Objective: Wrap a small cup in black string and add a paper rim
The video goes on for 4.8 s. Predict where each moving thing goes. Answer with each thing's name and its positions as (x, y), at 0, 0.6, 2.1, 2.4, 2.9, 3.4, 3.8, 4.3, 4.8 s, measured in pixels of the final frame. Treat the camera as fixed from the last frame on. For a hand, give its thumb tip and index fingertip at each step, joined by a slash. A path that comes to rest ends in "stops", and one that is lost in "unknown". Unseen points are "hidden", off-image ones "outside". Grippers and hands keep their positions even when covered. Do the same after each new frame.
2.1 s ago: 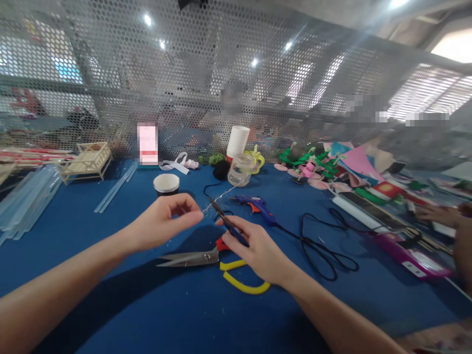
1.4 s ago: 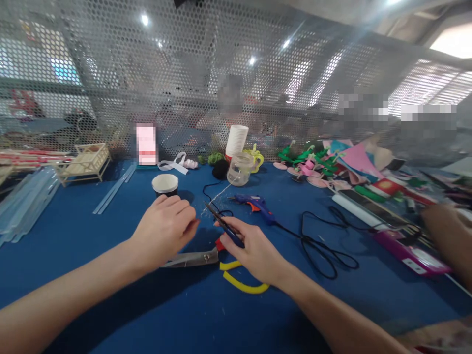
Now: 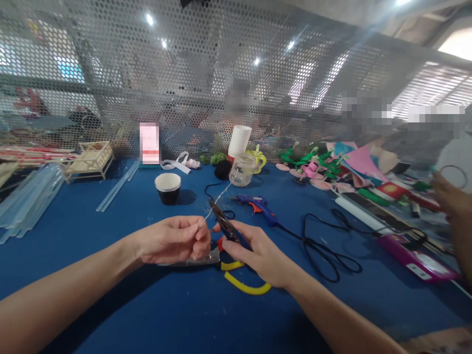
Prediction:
blue-handled pliers: (229, 229) (224, 229) (224, 237) (223, 249) (229, 234) (231, 220) (231, 224) (230, 226) (228, 227)
thin silver wire: (212, 209) (207, 211) (208, 200) (198, 223) (182, 198) (181, 207) (183, 220) (181, 225) (178, 224)
left hand: (203, 229)/(196, 239) (202, 222)/(195, 229) (195, 208)/(195, 208) (199, 219)/(207, 221) (192, 201)/(194, 205) (199, 206)/(192, 216) (207, 206)/(208, 220) (208, 212)/(208, 227) (206, 212)/(207, 227)
right hand: (224, 241)/(212, 234) (219, 240)/(214, 229) (219, 249)/(207, 239) (218, 270)/(203, 255) (224, 251)/(212, 233) (223, 232)/(223, 210) (223, 234)/(218, 217) (221, 237)/(217, 217) (222, 238)/(217, 218)

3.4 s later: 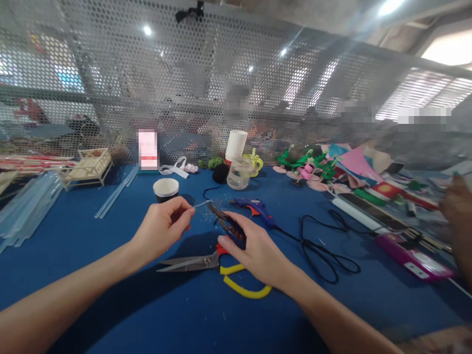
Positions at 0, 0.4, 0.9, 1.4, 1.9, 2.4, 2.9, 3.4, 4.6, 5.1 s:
blue-handled pliers: (229, 224) (229, 228) (228, 230) (227, 231) (226, 234) (225, 235) (223, 238) stops
thin silver wire: (179, 212) (182, 225) (180, 230) (177, 229) (173, 232) (167, 224) (164, 225) (169, 227) (166, 221) (171, 227)
left hand: (197, 211)/(190, 221) (205, 211)/(206, 225) (206, 216)/(206, 232) (204, 217)/(205, 232) (205, 224)/(206, 235) (195, 219)/(198, 225) (192, 223)/(194, 225) (201, 223)/(202, 238) (197, 220)/(201, 223) (201, 219)/(200, 236)
right hand: (221, 236)/(221, 214) (221, 238)/(217, 221) (219, 241)/(215, 221) (220, 242)/(215, 223) (221, 246)/(212, 229) (218, 244)/(212, 240) (214, 248)/(210, 247) (222, 248)/(212, 229) (217, 245)/(211, 237) (220, 248)/(214, 223)

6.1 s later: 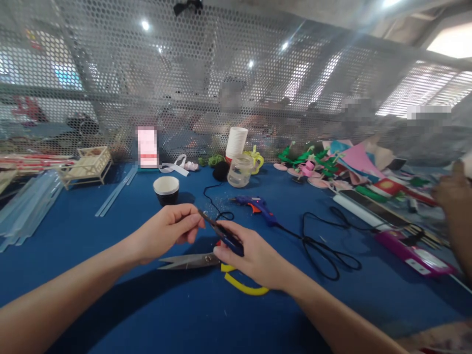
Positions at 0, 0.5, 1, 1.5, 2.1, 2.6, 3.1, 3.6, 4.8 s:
thin silver wire: (177, 226) (175, 225) (180, 228) (183, 227) (190, 220) (189, 222) (184, 222) (185, 220) (190, 222)
left hand: (204, 215)/(203, 230) (203, 217)/(204, 230) (203, 219)/(200, 234) (205, 215)/(203, 229) (202, 214)/(208, 221) (203, 216)/(207, 224) (201, 212)/(205, 218) (201, 212)/(202, 219) (205, 214)/(201, 225)
right hand: (215, 248)/(211, 227) (215, 244)/(211, 227) (214, 245)/(210, 231) (218, 240)/(212, 228) (217, 240)/(214, 225) (218, 239)/(213, 230) (219, 237)/(216, 223) (219, 235)/(214, 225) (214, 243)/(207, 238)

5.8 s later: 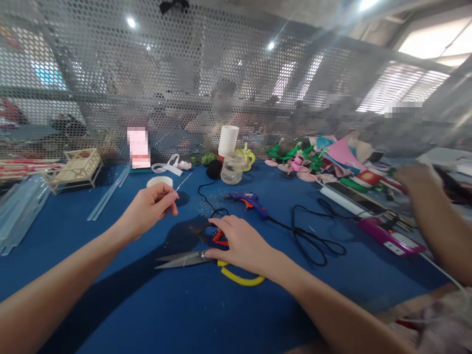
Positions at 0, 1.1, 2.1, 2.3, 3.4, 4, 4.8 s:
blue-handled pliers: (212, 235) (223, 239) stops
thin silver wire: (170, 199) (202, 230) (215, 219) (220, 223) (229, 215) stops
left hand: (181, 194)/(176, 201) (212, 231)/(203, 241) (209, 234)/(197, 248) (210, 236)/(198, 249) (203, 234)/(201, 242) (204, 235)/(207, 243) (208, 227)/(200, 246)
right hand: (206, 252)/(208, 221) (210, 219)/(210, 228) (216, 213)/(217, 220) (207, 225)/(211, 231) (211, 220)/(214, 226) (210, 221)/(214, 227) (215, 215)/(217, 222)

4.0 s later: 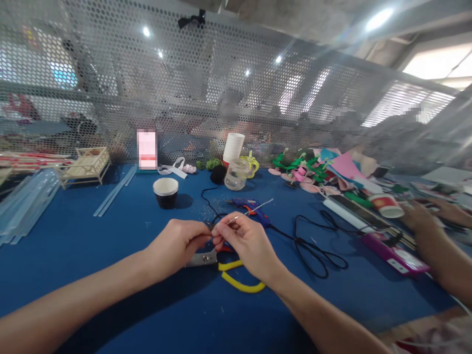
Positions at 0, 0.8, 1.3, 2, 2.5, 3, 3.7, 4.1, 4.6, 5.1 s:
thin silver wire: (240, 218) (237, 216) (235, 216) (228, 226) (217, 226) (204, 242) (209, 241) (210, 238) (211, 234) (211, 234)
left hand: (208, 236)/(211, 245) (212, 229)/(203, 247) (213, 234)/(200, 251) (217, 239)/(198, 253) (216, 236)/(206, 245) (218, 238)/(210, 246) (216, 238)/(209, 249) (212, 234)/(208, 246) (214, 231)/(208, 243) (214, 230)/(208, 244)
right hand: (215, 223)/(219, 230) (220, 218)/(222, 225) (216, 223)/(219, 230) (225, 213)/(227, 223) (220, 217)/(222, 224) (216, 225)/(219, 235) (216, 223)/(220, 234) (217, 221)/(218, 233) stops

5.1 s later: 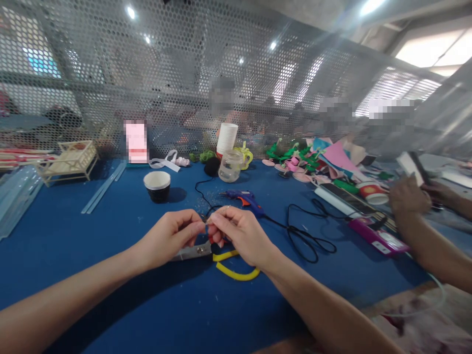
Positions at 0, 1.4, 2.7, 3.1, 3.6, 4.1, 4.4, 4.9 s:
left hand: (205, 223)/(200, 238) (206, 222)/(202, 238) (193, 211)/(185, 224) (187, 217)/(179, 223) (208, 233)/(199, 246) (208, 238)/(192, 247) (207, 242)/(193, 246) (205, 244)/(192, 248)
right hand: (210, 215)/(210, 225) (208, 218)/(210, 220) (211, 212)/(201, 221) (217, 205)/(209, 217) (213, 208)/(208, 214) (219, 201)/(218, 211) stops

